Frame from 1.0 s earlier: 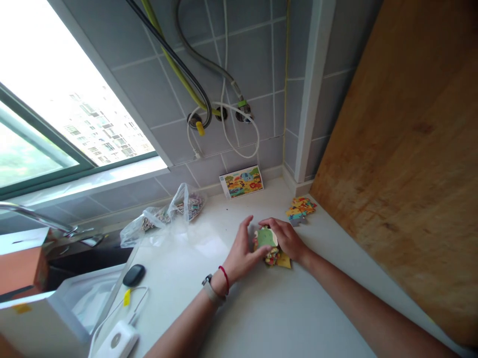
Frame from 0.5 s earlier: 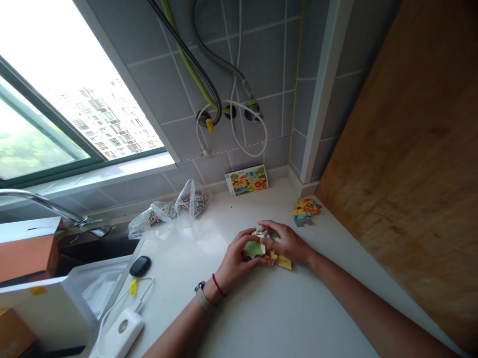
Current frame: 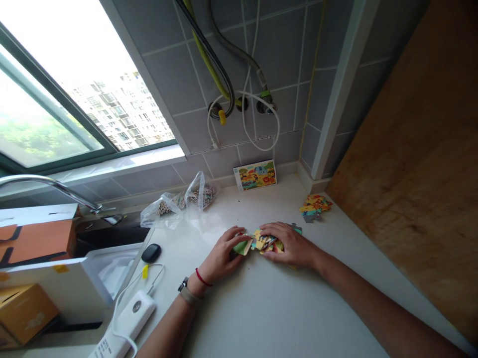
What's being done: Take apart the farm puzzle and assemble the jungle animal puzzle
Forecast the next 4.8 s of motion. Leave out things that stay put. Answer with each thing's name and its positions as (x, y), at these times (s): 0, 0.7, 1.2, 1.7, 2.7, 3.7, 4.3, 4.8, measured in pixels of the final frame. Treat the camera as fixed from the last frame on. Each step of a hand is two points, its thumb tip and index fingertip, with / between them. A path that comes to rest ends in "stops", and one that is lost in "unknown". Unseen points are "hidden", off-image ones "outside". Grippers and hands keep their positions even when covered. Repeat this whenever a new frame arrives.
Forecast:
green corner puzzle piece: (242, 247) (218, 280) (199, 297) stops
yellow and red patterned puzzle piece: hidden (232, 243) (228, 240) (229, 240) (225, 235) (219, 234) stops
pink and cream puzzle piece: hidden hidden hidden (234, 265) (224, 269) stops
left hand: (241, 255)/(251, 241) (228, 275)/(254, 267) (243, 261)/(249, 250) (237, 249)/(242, 243) (227, 240)/(226, 229) (224, 241)/(233, 242) (218, 249)/(215, 242) (203, 250)/(197, 238)
right hand: (266, 255)/(259, 238) (268, 288)/(255, 247) (267, 261)/(258, 241) (262, 243)/(259, 220) (258, 264)/(255, 256) (275, 222)/(278, 217) (281, 237)/(280, 227) (278, 232)/(280, 230)

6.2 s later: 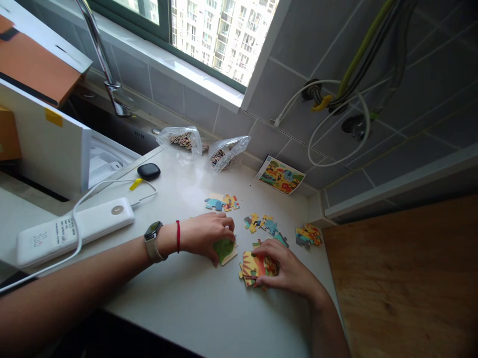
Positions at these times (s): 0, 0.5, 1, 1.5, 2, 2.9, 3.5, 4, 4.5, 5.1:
green corner puzzle piece: (225, 250) (227, 267) (223, 260) stops
tiger-striped puzzle piece: (253, 266) (256, 257) (251, 231) (244, 234) (240, 240) (238, 243) (245, 235) (260, 227) (255, 231) (255, 231)
left hand: (218, 259)/(234, 244) (224, 264)/(239, 255) (225, 243)/(232, 248) (222, 257)/(239, 244) (214, 244)/(216, 226) (216, 231)/(227, 227) (232, 229)/(237, 231) (236, 255)/(245, 243) (239, 249)/(239, 240) (237, 245)/(241, 238)
right hand: (255, 282)/(251, 256) (259, 270)/(257, 250) (253, 242)/(254, 230) (243, 246)/(247, 232) (242, 251)/(244, 235) (241, 255)/(240, 240) (251, 243)/(252, 233) (259, 234)/(259, 224) (272, 229)/(269, 220) (296, 235)/(301, 228)

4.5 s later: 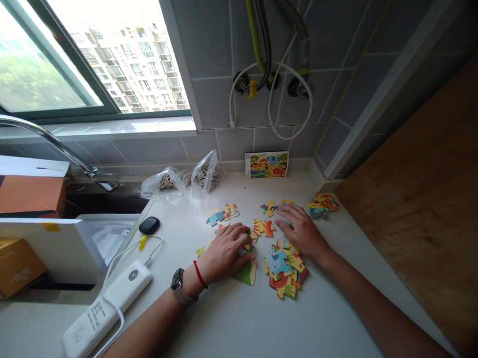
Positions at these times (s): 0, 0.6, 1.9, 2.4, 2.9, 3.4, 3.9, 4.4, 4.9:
gray, teal and yellow puzzle piece: (317, 210) (315, 209) (297, 210) (323, 202) (328, 210) (335, 220) (343, 232) (357, 282) (354, 281)
orange patterned puzzle piece: hidden hidden hidden hidden hidden hidden (331, 224) (332, 235) (332, 235)
left hand: (254, 256)/(252, 246) (251, 252)/(254, 243) (263, 276)/(265, 249) (263, 280)/(267, 250) (262, 276)/(266, 253) (260, 264)/(263, 253) (256, 258)/(261, 250) (254, 255)/(260, 250) (254, 254)/(258, 249)
right hand: (279, 219)/(273, 211) (309, 211)/(310, 202) (296, 214)/(290, 208) (321, 206)/(322, 197) (315, 204)/(316, 199) (323, 201)/(321, 199) (339, 229)/(337, 222) (363, 285)/(357, 271) (320, 206)/(319, 196)

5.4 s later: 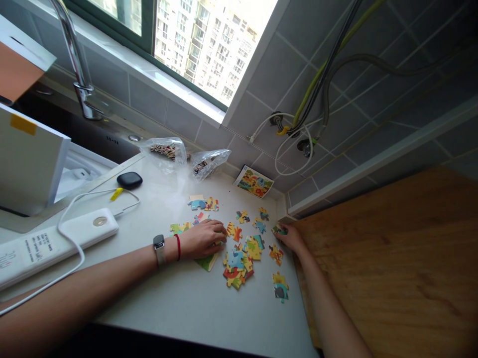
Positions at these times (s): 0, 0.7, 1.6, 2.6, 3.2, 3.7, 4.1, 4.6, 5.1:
blue elephant puzzle piece: (236, 260) (236, 260) (236, 260) (236, 260) (236, 260) (236, 260) (236, 260) (233, 272) (235, 258)
red and yellow puzzle piece: (232, 274) (232, 274) (232, 274) (232, 274) (232, 274) (232, 274) (239, 278) (249, 282) (259, 286)
olive green puzzle piece: hidden (274, 222) (228, 207) stops
green and teal puzzle piece: (279, 230) (270, 220) (243, 203) stops
left hand: (223, 247)/(226, 245) (223, 247)/(225, 245) (223, 248)/(223, 247) (221, 251)/(223, 249) (222, 249)/(223, 248) (220, 254)/(226, 247) (223, 280)/(235, 271) (226, 278)/(240, 265) (228, 265)/(237, 255)
right hand: (276, 233)/(277, 224) (268, 224)/(267, 220) (247, 203)/(244, 201) (262, 217)/(261, 212) (281, 228)/(277, 228) (277, 240)/(275, 231) (232, 283)/(240, 256) (240, 284)/(236, 275) (261, 298)/(262, 286)

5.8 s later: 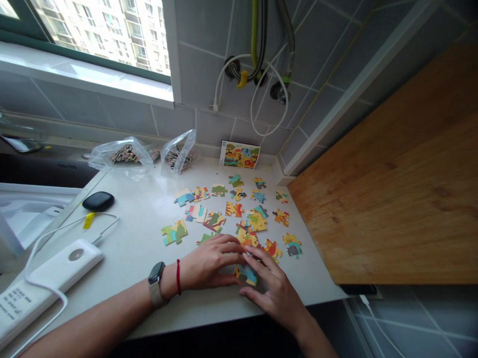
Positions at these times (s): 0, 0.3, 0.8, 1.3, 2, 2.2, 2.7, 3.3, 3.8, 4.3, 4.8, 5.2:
blue elephant puzzle piece: (247, 273) (265, 265) (296, 270) stops
yellow and light green puzzle piece: (256, 221) (256, 221) (256, 221) (256, 221) (256, 221) (256, 221) (256, 221) (256, 221) (257, 221) (254, 221) (253, 213) (215, 179)
orange and yellow corner puzzle piece: (244, 249) (244, 249) (242, 264) (241, 277) (236, 284) stops
left hand: (244, 286)/(249, 267) (239, 269)/(247, 244) (237, 276)/(243, 257) (236, 297)/(249, 253) (238, 283)/(246, 265) (238, 277)/(244, 258) (236, 271)/(246, 248) (237, 272)/(243, 254) stops
right hand: (244, 286)/(242, 254) (264, 274)/(264, 250) (289, 270)/(296, 250) (254, 258)/(249, 245) (299, 241)/(299, 231) (293, 234)/(291, 227) (287, 216)/(286, 212) (295, 219)/(283, 210) (260, 229)/(261, 211) (254, 226)/(247, 214) (249, 218)/(240, 206) (211, 185)/(207, 176)

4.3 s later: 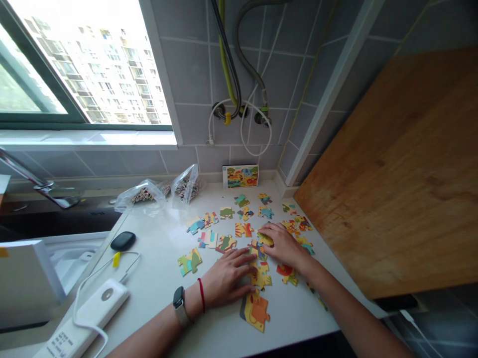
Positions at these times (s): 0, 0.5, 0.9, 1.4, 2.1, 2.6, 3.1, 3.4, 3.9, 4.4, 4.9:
yellow and light green puzzle piece: (265, 239) (261, 230) (221, 202) (215, 201) stops
left hand: (256, 292)/(258, 273) (256, 293)/(258, 274) (256, 293)/(257, 274) (224, 236)/(218, 221) (244, 272)/(245, 249) (243, 272)/(244, 248) (243, 270)/(244, 249) (243, 266)/(243, 248) (245, 270)/(246, 246) (242, 269)/(242, 251) (243, 267)/(241, 246)
right hand: (265, 244)/(256, 232) (258, 236)/(248, 226) (217, 209)/(213, 201) (224, 208)/(222, 203) (262, 244)/(261, 227) (279, 254)/(272, 245) (275, 234)/(271, 228) (307, 247)/(302, 242) (318, 262)/(314, 261) (321, 266)/(313, 263) (321, 266)/(313, 261)

